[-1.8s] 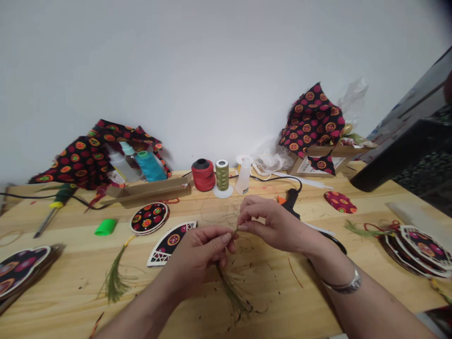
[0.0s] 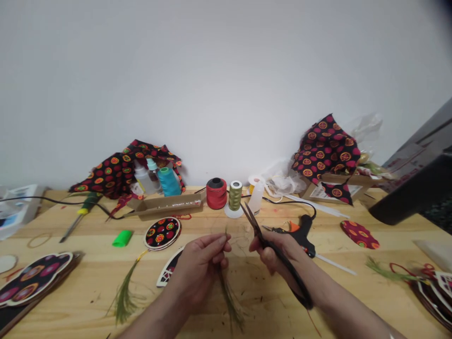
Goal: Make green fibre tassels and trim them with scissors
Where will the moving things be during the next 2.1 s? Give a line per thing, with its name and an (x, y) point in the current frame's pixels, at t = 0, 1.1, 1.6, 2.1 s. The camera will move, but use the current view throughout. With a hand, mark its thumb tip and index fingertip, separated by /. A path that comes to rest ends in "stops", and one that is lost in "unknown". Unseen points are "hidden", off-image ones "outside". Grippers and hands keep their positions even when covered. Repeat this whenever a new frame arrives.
large black scissors: (270, 250) (259, 268) stops
right hand: (260, 248)/(251, 256) (254, 257)/(246, 303) stops

